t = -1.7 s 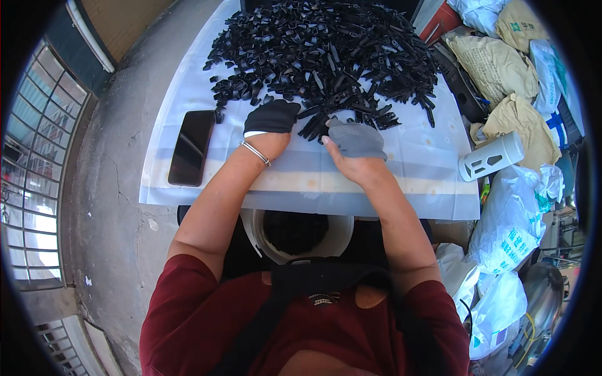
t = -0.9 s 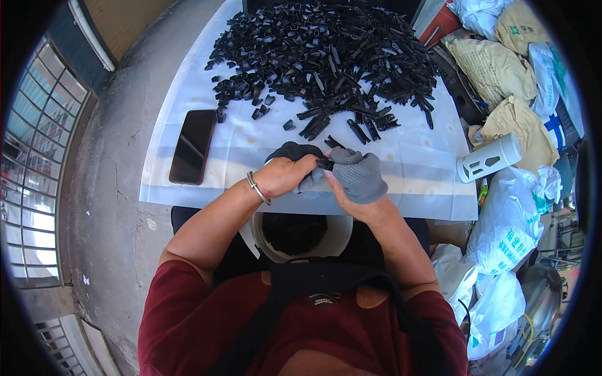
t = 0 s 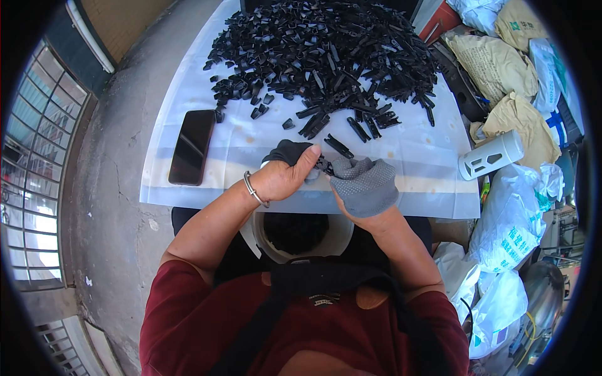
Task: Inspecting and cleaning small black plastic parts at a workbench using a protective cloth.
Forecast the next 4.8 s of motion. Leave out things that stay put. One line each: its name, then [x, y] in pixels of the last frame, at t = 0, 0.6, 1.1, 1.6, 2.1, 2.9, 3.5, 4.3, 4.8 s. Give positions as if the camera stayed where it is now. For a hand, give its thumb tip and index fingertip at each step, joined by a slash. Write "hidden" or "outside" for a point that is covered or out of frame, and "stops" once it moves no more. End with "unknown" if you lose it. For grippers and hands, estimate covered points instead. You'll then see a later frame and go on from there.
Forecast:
long black plastic part: [326, 167] [331, 169] [313, 184] hidden hidden hidden hidden hidden hidden
long black plastic part: [339, 146] [339, 146] [339, 146] [324, 155] [327, 157] [332, 161] [338, 159] [319, 185] [308, 199]
small black plastic clip: [288, 124] [288, 124] [293, 126] [297, 127] [305, 138] [319, 160] [316, 153] hidden hidden
left hand: [319, 148]/[309, 166] [284, 117]/[270, 114] [291, 112]/[284, 105] [291, 129]/[290, 118] [299, 132]/[301, 120] [315, 163]/[312, 146] [311, 142]/[309, 157] [327, 167]/[316, 175] [257, 109]/[252, 103]
right hand: [341, 183]/[336, 173] [341, 184]/[343, 180] [324, 197]/[330, 186] [337, 161]/[338, 154] [325, 177]/[330, 163] [331, 171]/[332, 153] [339, 171]/[346, 162] [322, 184]/[323, 179] [328, 190]/[336, 183]

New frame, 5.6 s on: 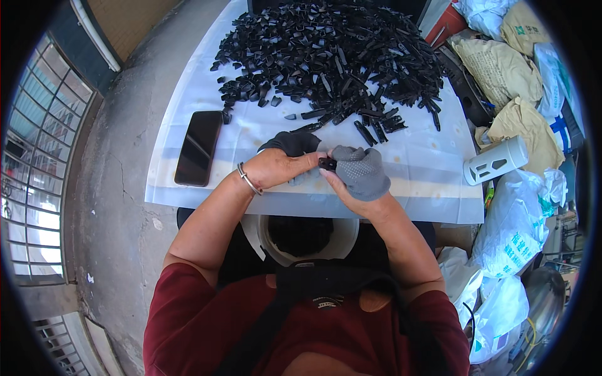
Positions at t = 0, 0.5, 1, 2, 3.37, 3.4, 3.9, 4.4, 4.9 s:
left hand: [323, 161]/[319, 158] [319, 142]/[314, 156] [317, 140]/[312, 160] [294, 125]/[293, 115] [283, 139]/[290, 118] [284, 139]/[290, 118] [276, 132]/[272, 122] [280, 150]/[277, 140] [284, 137]/[284, 127]
right hand: [326, 175]/[327, 159] [337, 172]/[340, 163] [337, 178]/[343, 178] [301, 146]/[307, 136] [321, 102]/[327, 99] [319, 108]/[325, 106] [337, 112]/[335, 99] [356, 41]/[362, 39] [347, 70]/[353, 71]

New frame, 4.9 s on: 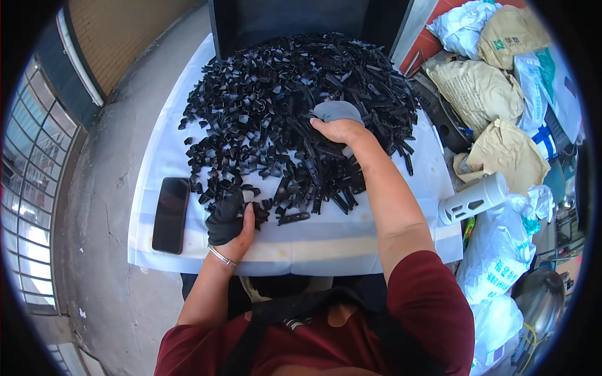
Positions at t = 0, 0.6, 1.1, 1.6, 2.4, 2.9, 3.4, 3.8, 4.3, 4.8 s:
long black plastic part: hidden [290, 226] [290, 226] [290, 226] [290, 226] [290, 226] [290, 226] [289, 237] [288, 251] [287, 265]
small black plastic clip: hidden [271, 244] [279, 263] [289, 284] [300, 294] [292, 285] hidden hidden hidden hidden
left hand: [249, 204]/[248, 195] [267, 244]/[264, 226] [293, 293]/[303, 258] [278, 279]/[292, 287] [298, 288]/[296, 290] [285, 278]/[287, 288] [294, 285]/[291, 284] [248, 219]/[242, 204] [239, 218]/[242, 199] [265, 267]/[268, 241]
right hand: [313, 120]/[321, 119] [356, 139]/[359, 128] [302, 310]/[298, 290] [308, 298]/[310, 284] [313, 302]/[315, 293] [313, 296]/[317, 285] [300, 299]/[302, 293] [294, 227]/[296, 217] [293, 232]/[288, 227] [293, 274]/[287, 259]

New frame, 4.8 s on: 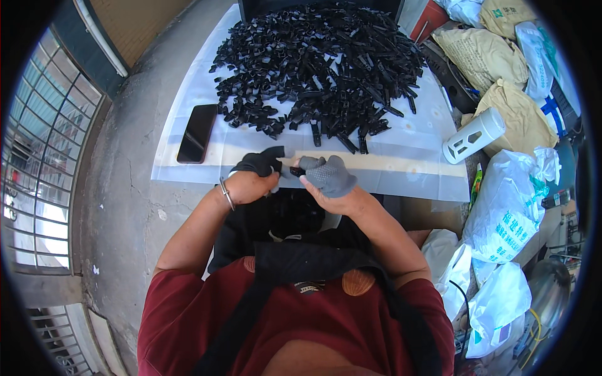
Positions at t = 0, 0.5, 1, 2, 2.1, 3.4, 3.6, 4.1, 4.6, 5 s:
long black plastic part: [297, 171] [303, 190] [308, 187] hidden hidden hidden hidden hidden hidden hidden
long black plastic part: [316, 134] [316, 134] [316, 134] [320, 135] [318, 140] [303, 188] hidden hidden hidden hidden
long black plastic part: [347, 143] [347, 143] [347, 143] [347, 143] [347, 143] [347, 143] [343, 143] [333, 143] [311, 151] [313, 158]
left hand: [277, 176]/[282, 155] [299, 180]/[302, 188] [298, 171]/[297, 186] [267, 137]/[274, 127] [268, 141]/[275, 131] [298, 176]/[297, 185] [292, 158]/[280, 152] [288, 135]/[289, 125] [287, 140]/[286, 134] [300, 158]/[300, 159]
right hand: [302, 182]/[297, 166] [299, 199]/[304, 182] [315, 191]/[317, 185] [322, 140]/[318, 130] [320, 149]/[316, 137] [307, 198]/[304, 187] [332, 162]/[338, 156] [335, 152]/[339, 144] [313, 163]/[316, 157] [309, 168]/[311, 159]

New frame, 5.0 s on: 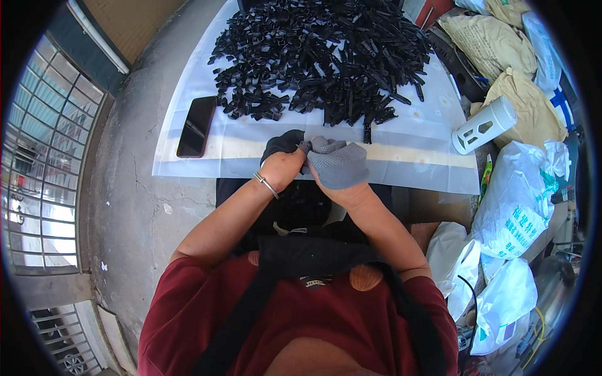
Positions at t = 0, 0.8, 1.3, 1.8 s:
long black plastic part: [316, 148] [322, 168] [318, 175] [317, 172]
left hand: [304, 148]/[304, 149] [308, 147]/[310, 157] [314, 158]/[310, 167] [310, 154]/[313, 163]
right hand: [312, 159]/[314, 148] [328, 176]/[331, 166] [321, 184]/[319, 176] [321, 183]/[322, 167]

